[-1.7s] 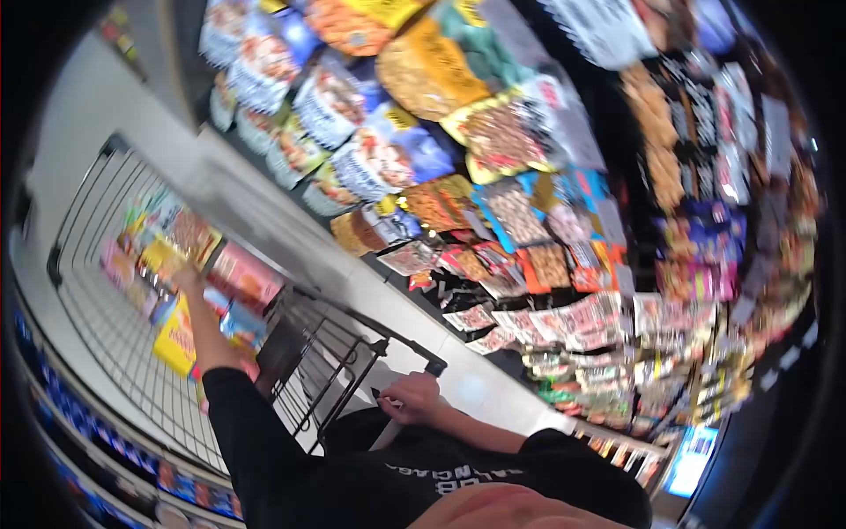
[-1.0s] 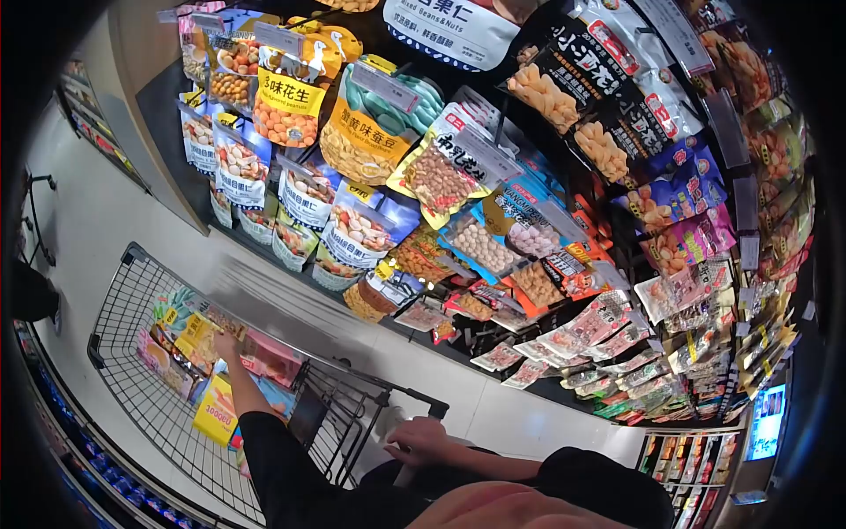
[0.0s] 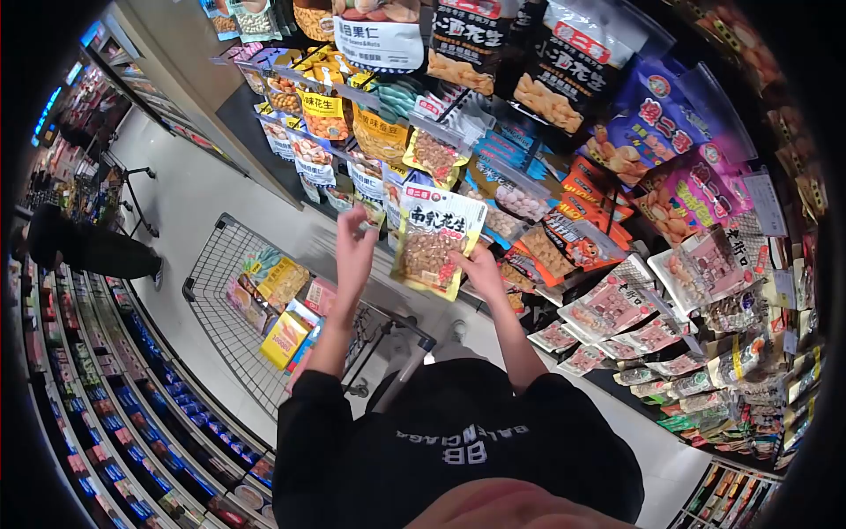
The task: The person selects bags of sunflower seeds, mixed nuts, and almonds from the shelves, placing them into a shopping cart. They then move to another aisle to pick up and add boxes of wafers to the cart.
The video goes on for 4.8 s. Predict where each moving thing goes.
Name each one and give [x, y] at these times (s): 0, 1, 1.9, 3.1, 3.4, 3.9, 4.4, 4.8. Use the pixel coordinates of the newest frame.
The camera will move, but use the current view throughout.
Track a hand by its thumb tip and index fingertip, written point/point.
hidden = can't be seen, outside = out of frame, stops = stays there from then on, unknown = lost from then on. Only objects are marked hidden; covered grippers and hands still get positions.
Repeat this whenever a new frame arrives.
white and yellow-edged peanut bag: [436, 241] [429, 172] [443, 146] [438, 152] stops
yellow and teal broad bean bag: [276, 275] [276, 275] [276, 275] [277, 278] [285, 276] [263, 286] [348, 282] [403, 219]
left hand: [376, 230]/[367, 215] [345, 107]/[375, 112] [369, 177]/[392, 182] [282, 299]/[277, 294] [292, 291]/[286, 295] [260, 302]/[261, 296] [307, 311]/[311, 295] [325, 139]/[335, 137]
right hand: [449, 254]/[448, 247] [441, 178]/[445, 174] [450, 168]/[457, 170] [374, 368]/[382, 366] [388, 367]/[395, 365] [379, 361]/[381, 356] [365, 294]/[363, 271] [404, 225]/[407, 211]

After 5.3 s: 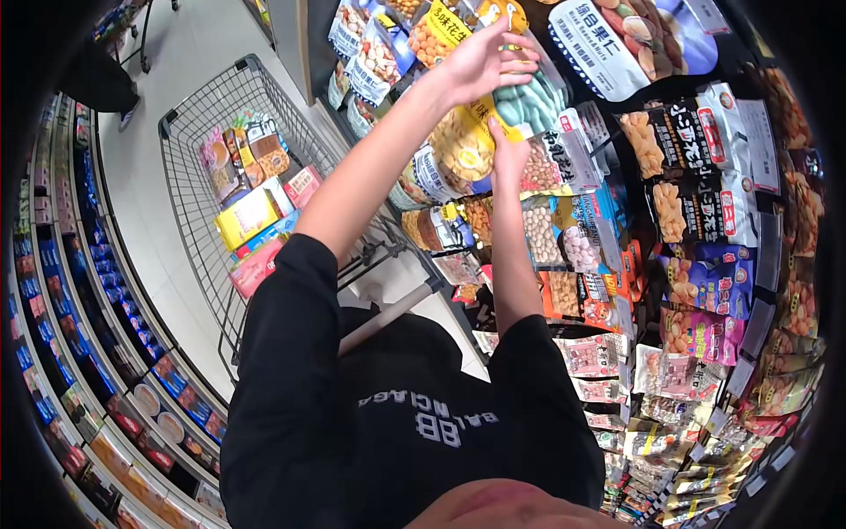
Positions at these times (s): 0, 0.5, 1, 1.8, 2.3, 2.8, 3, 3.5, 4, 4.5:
wire shopping cart: [255, 201] [255, 201] [255, 201] [255, 201] [255, 201] [255, 201] [264, 211] [269, 214] [278, 240] [271, 238]
yellow and teal broad bean bag: [492, 122] [490, 106] [495, 89] stops
pink and white cashew bag: [218, 163] [218, 163] [218, 163] [219, 152] [237, 138] [489, 310] [559, 335] [556, 343] [419, 272] [289, 195]
left hand: [504, 18]/[533, 49] [488, 5]/[518, 37] [333, 142]/[350, 152] [239, 177]/[232, 187] [241, 182]/[237, 176] [457, 376]/[462, 365] [450, 351]/[459, 336] [428, 337]/[438, 313] [422, 376]/[428, 358] [418, 361]/[419, 344]
right hand: [490, 121]/[499, 114] [494, 105]/[502, 101] [468, 146]/[471, 151] [344, 283]/[342, 275] [346, 272]/[344, 259] [467, 314]/[457, 303] [530, 339]/[529, 326] [531, 348]/[532, 335] [430, 293]/[432, 263] [320, 205]/[317, 196]

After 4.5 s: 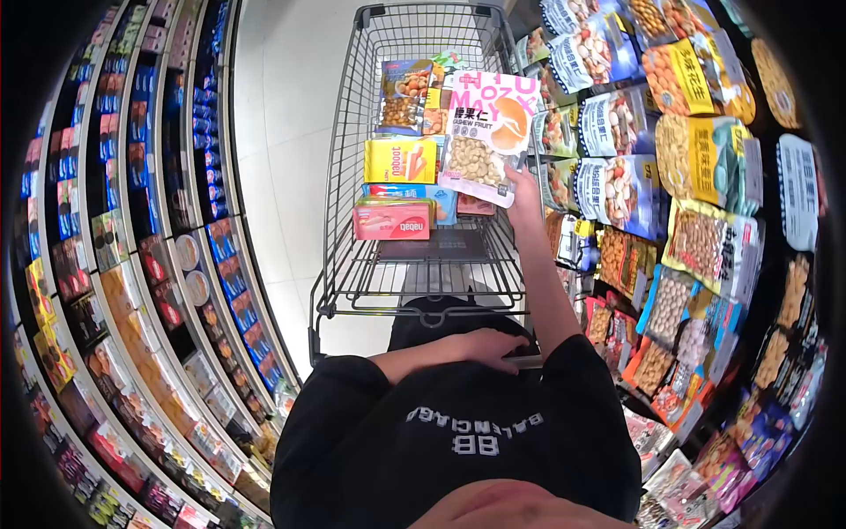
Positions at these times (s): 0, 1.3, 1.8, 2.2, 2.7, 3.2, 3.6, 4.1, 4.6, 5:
wire shopping cart: [423, 165] [394, 30] outside outside outside outside outside outside outside outside
pink and white cashew bag: [486, 136] outside outside outside outside hidden outside outside outside outside
left hand: [516, 368]/[524, 350] [495, 123]/[505, 109] [491, 73]/[502, 62] [505, 33]/[504, 31] outside/[522, 1] unknown
right hand: [505, 164]/[502, 154] [600, 16]/[601, 15] outside outside outside outside outside outside outside outside

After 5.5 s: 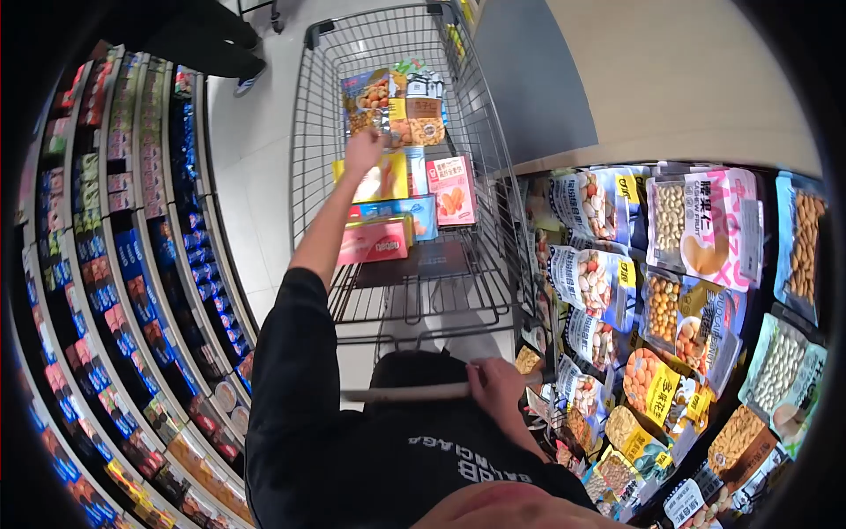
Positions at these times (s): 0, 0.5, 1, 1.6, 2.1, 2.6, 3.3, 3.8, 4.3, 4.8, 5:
wire shopping cart: [397, 185] [403, 164] [411, 173] [408, 202] [408, 202] [408, 202] [408, 202] [408, 202] [405, 203] [400, 163] [401, 142]
blue and gold peanut bag: [366, 103] [367, 102] [342, 89] [652, 411] [642, 380] [670, 371] [674, 344] [681, 327] [685, 320] stops
yellow multi-flavor peanut bag: [398, 108] [398, 108] [398, 108] [398, 108] [398, 108] [398, 108] [398, 108] [398, 108] [398, 108] [398, 108] [380, 93]
left hand: [388, 136]/[375, 141] [390, 131]/[359, 126] [360, 127]/[352, 128] [564, 443]/[595, 420] [730, 364]/[724, 369] [767, 367]/[747, 390] [763, 355]/[743, 384] [652, 358]/[641, 373] [483, 407]/[492, 382] [404, 112]/[394, 113] [383, 105]/[364, 108]
right hand: [471, 367]/[476, 364] [476, 359]/[478, 355] [473, 363]/[477, 362] [598, 418]/[612, 393] [626, 386]/[633, 373] [650, 376]/[656, 362] [654, 350]/[661, 341] [647, 338]/[638, 330] [556, 366]/[558, 360] [491, 327]/[496, 334] [500, 322]/[502, 326]

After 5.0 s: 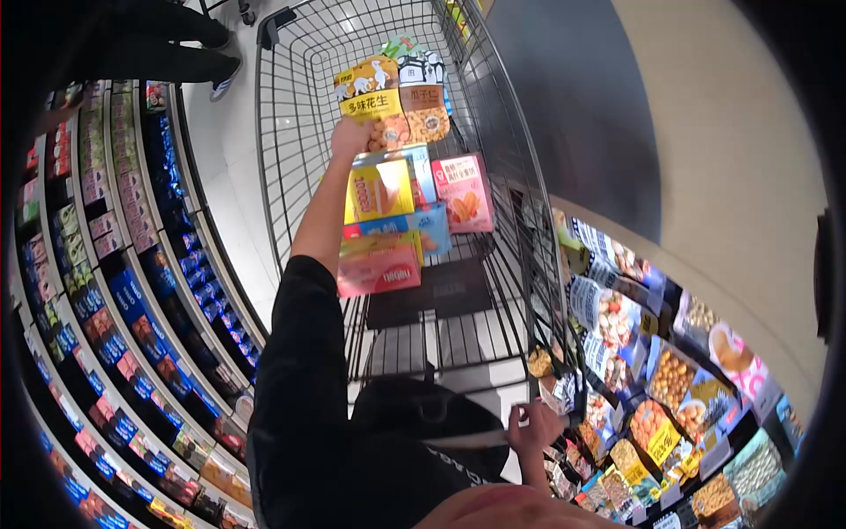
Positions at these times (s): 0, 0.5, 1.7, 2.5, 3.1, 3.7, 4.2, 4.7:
wire shopping cart: [403, 198] [409, 191] [426, 310] [426, 310] [426, 310] [426, 310] [426, 310] [439, 345]
yellow multi-flavor peanut bag: [370, 104] [373, 103] [583, 470] [627, 478] [641, 483] [647, 476] [661, 448] [654, 449]
left hand: [376, 121]/[353, 124] [367, 128]/[349, 131] [538, 473]/[552, 462] [655, 523]/[660, 522] [667, 527]/[666, 527] outside/[667, 526] [587, 471]/[585, 461] [474, 471]/[470, 447]
right hand: [518, 405]/[520, 411] [525, 403]/[525, 402] [570, 487]/[582, 470] [624, 478]/[629, 467] [639, 479]/[648, 470] [645, 468]/[652, 459] [639, 443]/[643, 436] [570, 462]/[591, 455]

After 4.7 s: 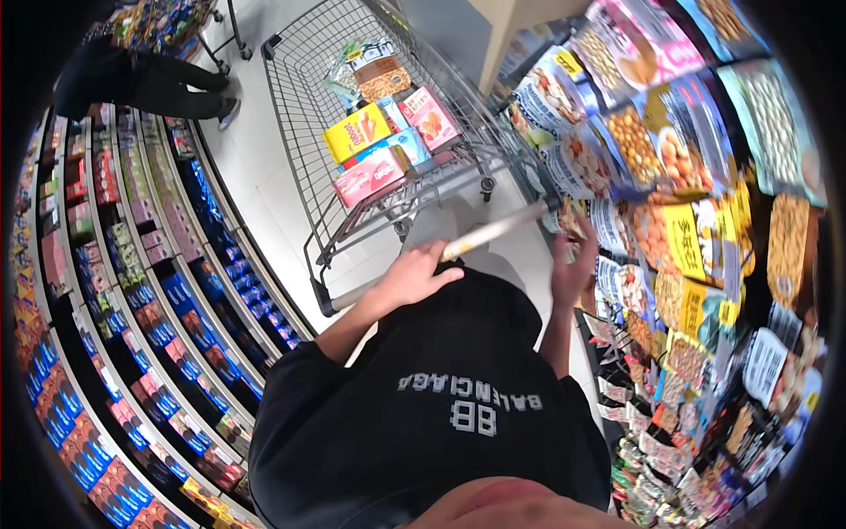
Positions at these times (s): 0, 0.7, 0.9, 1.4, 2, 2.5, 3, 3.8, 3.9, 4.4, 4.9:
wire shopping cart: [377, 132] [370, 94] [370, 94] [370, 94] [370, 94] [370, 94] [370, 94] [370, 94] [370, 94] [370, 94] [368, 120]
brown and white sunflower seed bag: [377, 70] [377, 66] [384, 63] [341, 53] [625, 280] [694, 357] [786, 331] [802, 325] [802, 316] [808, 270] [802, 275]
left hand: [458, 271]/[447, 246] [372, 79]/[357, 84] [376, 79]/[371, 86] [319, 78]/[320, 76] [583, 272]/[586, 268] [785, 344]/[781, 335] unknown
right hand: [559, 234]/[577, 217] [451, 193]/[464, 186] [446, 186]/[459, 180] [443, 182]/[456, 184] [624, 304]/[634, 288] [686, 383]/[699, 373] [777, 368]/[787, 360] [797, 360]/[802, 356] [798, 350]/[803, 346] [797, 304]/[797, 310] [581, 221]/[602, 197]

